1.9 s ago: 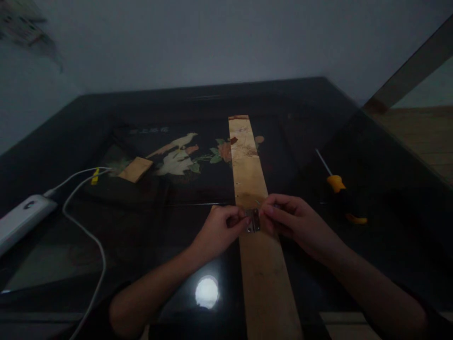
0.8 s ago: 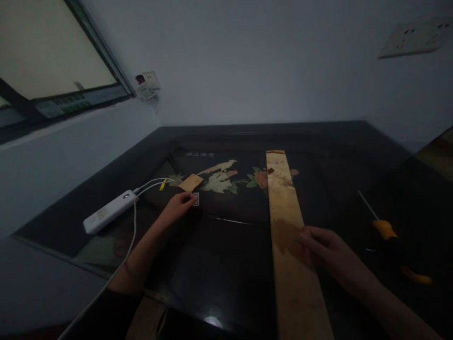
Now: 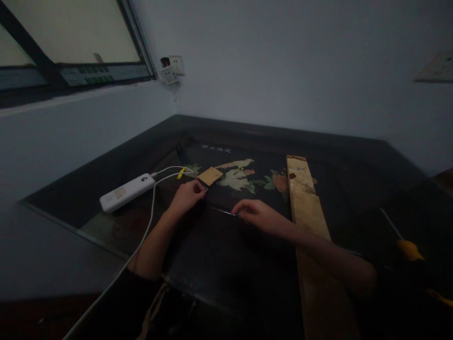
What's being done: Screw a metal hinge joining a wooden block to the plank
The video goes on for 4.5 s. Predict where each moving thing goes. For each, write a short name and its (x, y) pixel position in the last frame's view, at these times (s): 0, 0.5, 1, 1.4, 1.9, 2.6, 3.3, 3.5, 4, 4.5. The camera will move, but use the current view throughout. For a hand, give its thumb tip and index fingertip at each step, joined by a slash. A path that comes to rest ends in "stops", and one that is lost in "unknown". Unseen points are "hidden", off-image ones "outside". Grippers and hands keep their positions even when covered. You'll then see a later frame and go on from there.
long wooden plank: (310, 225) (310, 225) (310, 225) (310, 225) (310, 225) (310, 225) (281, 211) (259, 197) (247, 186) (246, 186)
left hand: (205, 191)/(203, 193) (202, 189)/(201, 188) (203, 185)/(204, 186) (206, 185)/(206, 187) (206, 186)/(206, 187) (254, 211)/(257, 203) (284, 238)/(282, 208) (263, 214)/(261, 193) (249, 198)/(248, 183) (226, 184)/(228, 178)
right hand: (241, 214)/(233, 215) (211, 212)/(205, 212) (206, 214)/(203, 206) (215, 219)/(211, 205) (209, 217)/(206, 209) (352, 271)/(345, 251) (292, 234)/(287, 215) (268, 212)/(264, 197) (260, 203)/(260, 189) (416, 272)/(419, 252)

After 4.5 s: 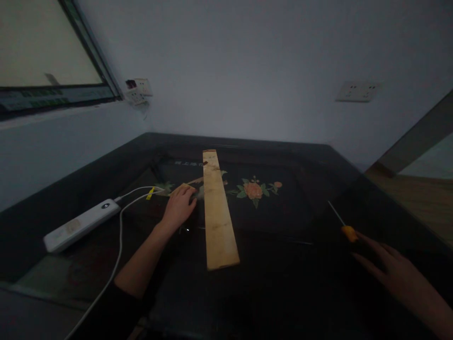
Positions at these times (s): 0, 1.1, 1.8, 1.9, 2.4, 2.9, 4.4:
yellow and black screwdriver: (352, 237) (253, 215) (194, 183) (193, 183) (192, 181) (195, 183) (195, 183)
left hand: (196, 199)/(199, 192) (184, 193)/(188, 188) (178, 193)/(181, 188) (178, 193)/(182, 188) (180, 192)/(181, 187) (226, 204)/(229, 203) (281, 309)/(273, 303)
right hand: (353, 251)/(355, 234) (264, 234)/(250, 218) (187, 195)/(190, 186) unknown

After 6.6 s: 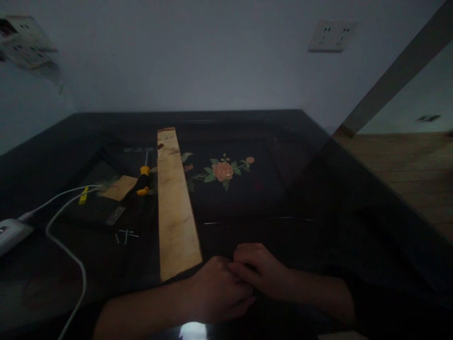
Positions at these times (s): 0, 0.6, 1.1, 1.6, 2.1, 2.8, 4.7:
long wooden plank: (173, 189) (173, 189) (173, 189) (173, 189) (173, 189) (173, 189) (182, 196)
left hand: (249, 299)/(242, 297) (248, 299)/(242, 296) (249, 300)/(242, 295) (249, 301)/(243, 295) (248, 300)/(239, 296) (248, 309)/(236, 308) (167, 198)/(166, 179)
right hand: (228, 267)/(243, 279) (229, 267)/(244, 279) (229, 267)/(244, 279) (228, 267)/(244, 279) (228, 267)/(245, 279) (232, 258)/(246, 274) (182, 191)/(184, 182)

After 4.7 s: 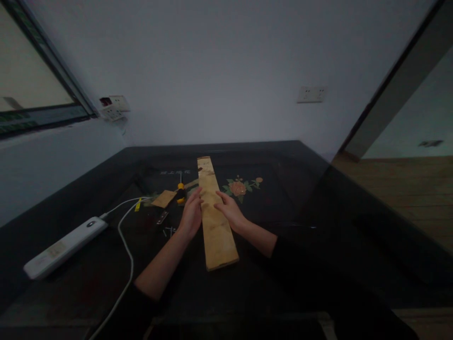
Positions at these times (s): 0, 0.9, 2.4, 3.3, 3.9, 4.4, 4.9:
long wooden plank: (212, 203) (251, 210) stops
yellow and black screwdriver: (181, 189) (181, 189) (182, 183) (198, 185) (277, 197) (284, 206) (283, 209)
left hand: (205, 201)/(204, 189) (246, 214)/(244, 198) (198, 192)/(200, 184) (202, 185)/(197, 191) (282, 207)/(271, 205) (291, 220)/(279, 214) (289, 223)/(278, 216)
right hand: (214, 197)/(214, 192) (257, 221)/(254, 205) (257, 217)/(255, 202) (258, 218)/(256, 201) (278, 193)/(276, 203) (281, 204)/(280, 202) (281, 208)/(282, 206)

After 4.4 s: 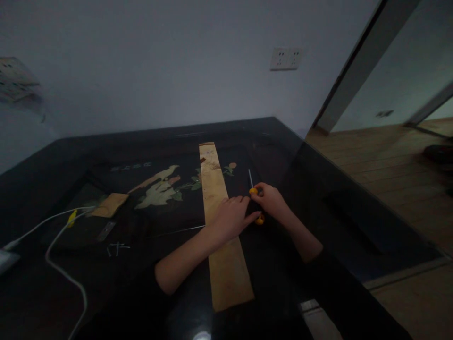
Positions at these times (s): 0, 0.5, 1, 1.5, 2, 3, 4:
small wooden block: (110, 205) (110, 205) (110, 205) (110, 205) (116, 201) hidden (181, 189)
left hand: (261, 212)/(250, 206) (260, 216)/(249, 208) (256, 216)/(248, 207) (181, 188)/(182, 183) (121, 208)/(113, 195) unknown
right hand: (252, 194)/(252, 190) (252, 197)/(255, 194) (249, 193)/(256, 188) (248, 193)/(251, 185) (227, 216)/(219, 207) (226, 228)/(219, 222) (229, 226)/(221, 226)

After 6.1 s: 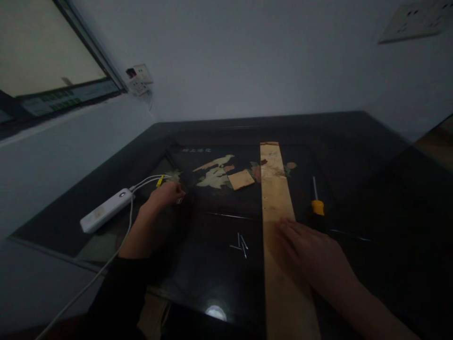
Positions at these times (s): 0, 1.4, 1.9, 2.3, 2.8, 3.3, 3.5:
small metal hinge: (180, 198) (229, 215) (231, 216) (248, 210) (272, 228) (279, 229) (280, 229)
left hand: (185, 195)/(181, 197) (233, 212)/(227, 211) (229, 219)/(222, 218) (246, 211)/(242, 214) (271, 230)/(262, 233) (272, 243)/(276, 231) (273, 246)/(275, 230)
right hand: (287, 233)/(278, 227) (287, 234)/(278, 225) (283, 229)/(276, 223) (280, 227)/(272, 225) (271, 230)/(274, 239) (268, 235)/(277, 242) (268, 236)/(279, 244)

